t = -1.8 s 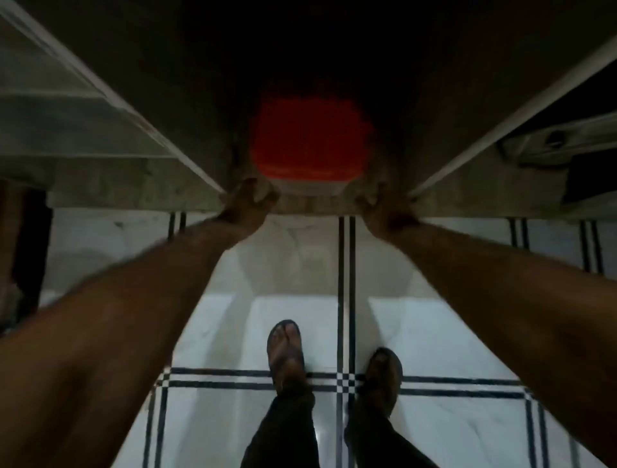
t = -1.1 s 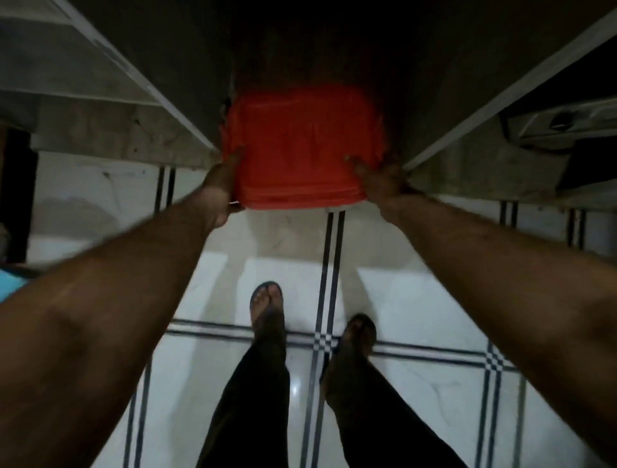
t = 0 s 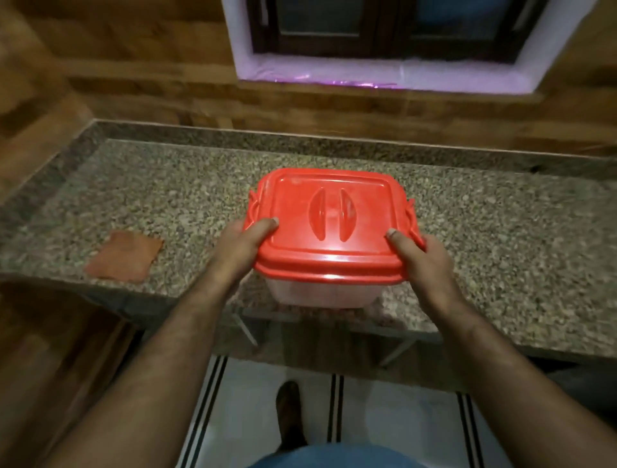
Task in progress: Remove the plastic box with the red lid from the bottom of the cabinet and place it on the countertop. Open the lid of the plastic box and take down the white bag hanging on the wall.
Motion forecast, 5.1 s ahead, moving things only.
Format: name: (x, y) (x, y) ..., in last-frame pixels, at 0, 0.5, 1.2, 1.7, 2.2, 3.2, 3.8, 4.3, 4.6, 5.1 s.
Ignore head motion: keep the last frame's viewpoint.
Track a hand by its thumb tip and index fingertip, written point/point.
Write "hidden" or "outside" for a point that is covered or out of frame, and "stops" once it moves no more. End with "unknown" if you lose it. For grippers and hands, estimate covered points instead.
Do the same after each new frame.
red plastic lid: (333, 222) (338, 190) (338, 199) (343, 191) (342, 188) (467, 115) (443, 235) (430, 243) stops
translucent plastic box: (326, 291) (328, 243) (341, 195) stops
left hand: (274, 218)/(273, 235) (277, 165)/(286, 196) (271, 203)/(279, 213) (291, 169)/(288, 168) (291, 167)/(287, 169) (390, 233)/(368, 235) (390, 238)/(366, 240) (379, 204)/(363, 212) (248, 114)/(244, 127) outside
right hand: (389, 231)/(393, 240) (403, 172)/(402, 213) (402, 206)/(390, 219) (373, 187)/(408, 178) (375, 183)/(406, 178) (471, 149)/(477, 140) (416, 268)/(421, 263) (414, 144)/(411, 150) (271, 76)/(280, 80) outside

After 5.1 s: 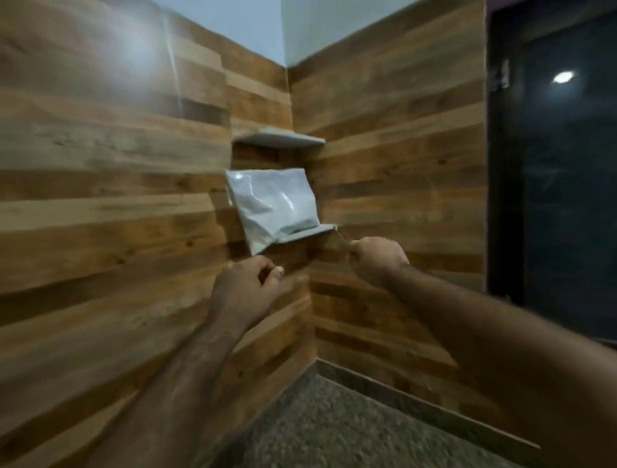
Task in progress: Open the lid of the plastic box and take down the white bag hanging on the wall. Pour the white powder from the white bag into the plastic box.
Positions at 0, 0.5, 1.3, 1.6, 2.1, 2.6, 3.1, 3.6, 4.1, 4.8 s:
white zippered bag: (273, 206) (277, 213) (290, 209) (323, 223) (447, 442) outside outside outside outside outside
left hand: (279, 266)/(274, 275) (240, 191)/(230, 188) (260, 163)/(253, 176) (280, 166)/(270, 185) (424, 386)/(409, 415) outside outside outside outside outside
right hand: (350, 254)/(351, 261) (287, 171)/(279, 167) (297, 158)/(295, 162) (327, 160)/(327, 169) (444, 340)/(439, 343) outside outside outside outside (505, 433)/(518, 435)

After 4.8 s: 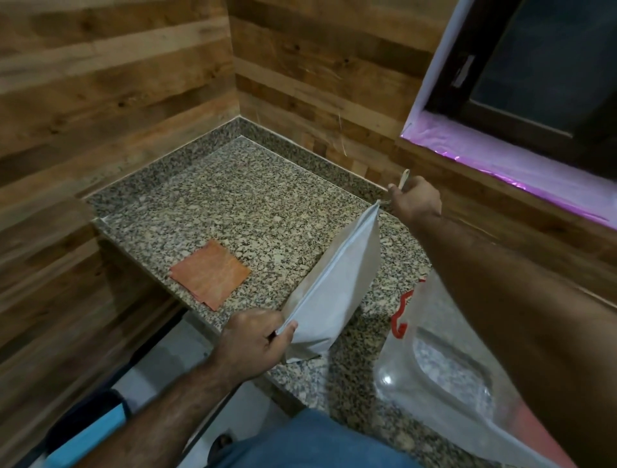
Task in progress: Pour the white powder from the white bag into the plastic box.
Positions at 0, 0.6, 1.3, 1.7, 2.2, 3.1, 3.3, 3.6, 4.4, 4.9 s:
white zippered bag: (335, 285) (331, 289) (371, 170) (466, 152) (554, 244) (533, 250) (545, 265) (550, 273) (551, 304) (556, 317)
left hand: (291, 320)/(267, 338) (303, 320)/(269, 333) (320, 222)/(319, 253) (398, 42)/(406, 120) (436, 94)/(445, 101) outside/(562, 103) outside/(598, 99) outside outside outside
right hand: (390, 185)/(401, 189) (355, 229)/(356, 238) (415, 42)/(414, 97) outside outside outside/(605, 240) outside outside outside outside

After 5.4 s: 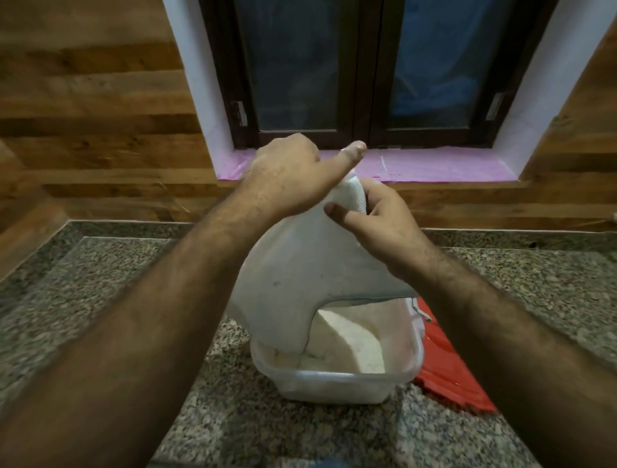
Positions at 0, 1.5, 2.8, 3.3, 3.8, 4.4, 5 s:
white zippered bag: (304, 265) (314, 275) (318, 272) (318, 270) (318, 276) stops
left hand: (361, 141)/(320, 187) (230, 213)/(226, 236) (245, 208)/(246, 210) (244, 203)/(241, 206) (241, 198)/(245, 197) (317, 237)/(286, 170) (319, 232)/(280, 168)
right hand: (328, 202)/(334, 187) (418, 212)/(399, 226) (363, 227)/(386, 209) (319, 234)/(344, 214) (351, 213)/(356, 227) (343, 206)/(347, 216) (341, 202)/(348, 215)

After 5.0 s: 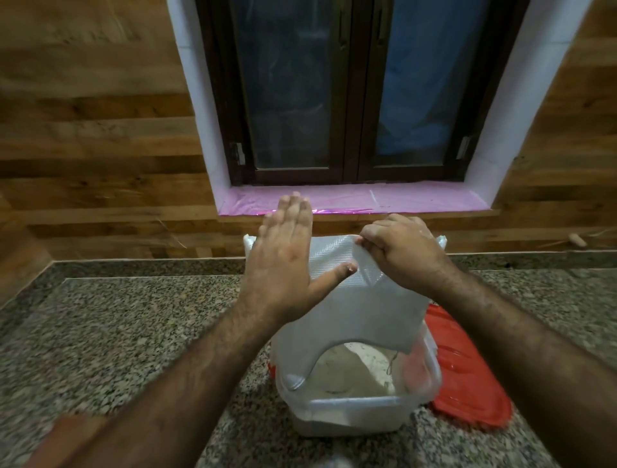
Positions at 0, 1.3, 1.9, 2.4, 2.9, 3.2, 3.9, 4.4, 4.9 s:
white zippered bag: (342, 304) (346, 299) (332, 293) (323, 268) (325, 249) (319, 251) (294, 252) (285, 272) (185, 353)
left hand: (352, 262)/(306, 206) (359, 256)/(319, 207) (359, 244)/(330, 250) (308, 206)/(299, 226) (285, 203)/(265, 217) (304, 225)/(284, 222) (240, 222)/(248, 232) (222, 266)/(228, 247) (134, 360)/(122, 334)
right hand: (360, 234)/(365, 245) (359, 233)/(363, 244) (363, 232)/(366, 224) (384, 244)/(389, 245) (402, 199)/(408, 233) (410, 191)/(410, 229) (345, 277)/(343, 262) (325, 284)/(323, 248) (201, 332)/(218, 295)

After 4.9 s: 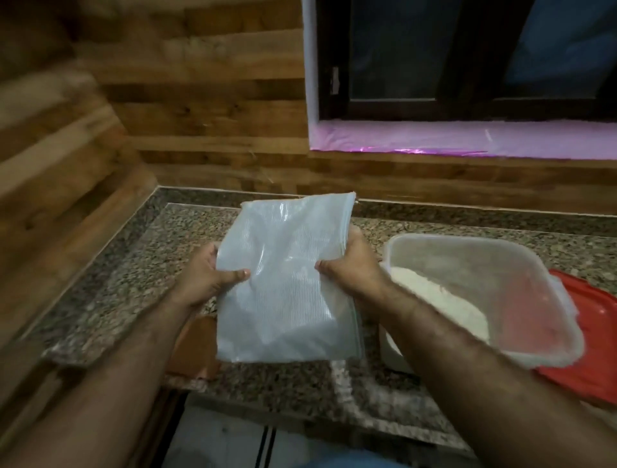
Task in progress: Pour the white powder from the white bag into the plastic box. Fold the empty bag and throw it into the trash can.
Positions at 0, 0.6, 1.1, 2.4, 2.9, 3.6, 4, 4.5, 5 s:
red plastic lid: (583, 338) (583, 338) (583, 338) (580, 316) (579, 199) (462, 270) (458, 288) stops
white zippered bag: (286, 280) (285, 324) (285, 323) (266, 321) stops
left hand: (252, 278)/(238, 254) (273, 321)/(268, 291) (286, 339)/(281, 308) (540, 339)/(476, 344) (530, 306)/(465, 263) (398, 249)/(400, 246) (413, 272)/(408, 281) (424, 279)/(405, 286) (411, 275)/(380, 268)
right hand: (316, 261)/(331, 229) (298, 316)/(312, 294) (298, 360)/(307, 332) (570, 351)/(572, 349) outside (544, 257)/(548, 275) (535, 270)/(553, 278) (534, 281)/(519, 291) (545, 281)/(566, 298)

